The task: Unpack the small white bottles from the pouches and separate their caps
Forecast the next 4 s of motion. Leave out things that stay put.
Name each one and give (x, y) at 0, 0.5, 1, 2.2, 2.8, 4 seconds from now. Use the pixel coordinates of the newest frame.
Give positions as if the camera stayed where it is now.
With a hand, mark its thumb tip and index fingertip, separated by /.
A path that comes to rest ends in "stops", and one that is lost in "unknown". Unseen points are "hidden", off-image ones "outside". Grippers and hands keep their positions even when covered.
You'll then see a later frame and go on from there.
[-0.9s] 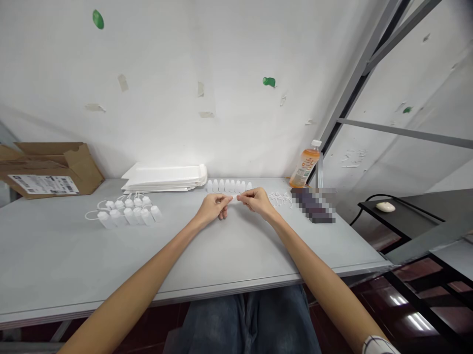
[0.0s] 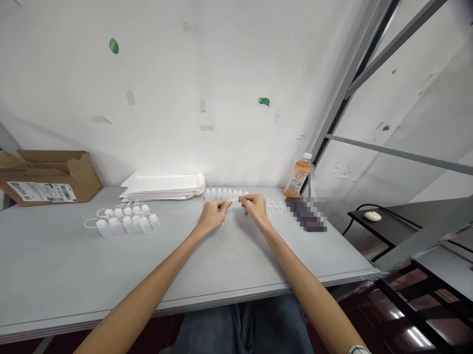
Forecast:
small white plastic bottle: (234, 201) (230, 204) (233, 210) (259, 191) (247, 197) (250, 194)
small white cap with tether: (239, 200) (290, 188) (270, 205) hidden hidden hidden
left hand: (231, 202)/(223, 217) (230, 205)/(226, 216) (232, 209)/(230, 217) (230, 212)/(230, 195) (229, 213)/(232, 198) (214, 198)/(219, 190)
right hand: (243, 195)/(241, 204) (292, 187)/(287, 189) (271, 204)/(271, 206) (262, 185)/(262, 188) (251, 198)/(249, 194) (246, 200)/(245, 186)

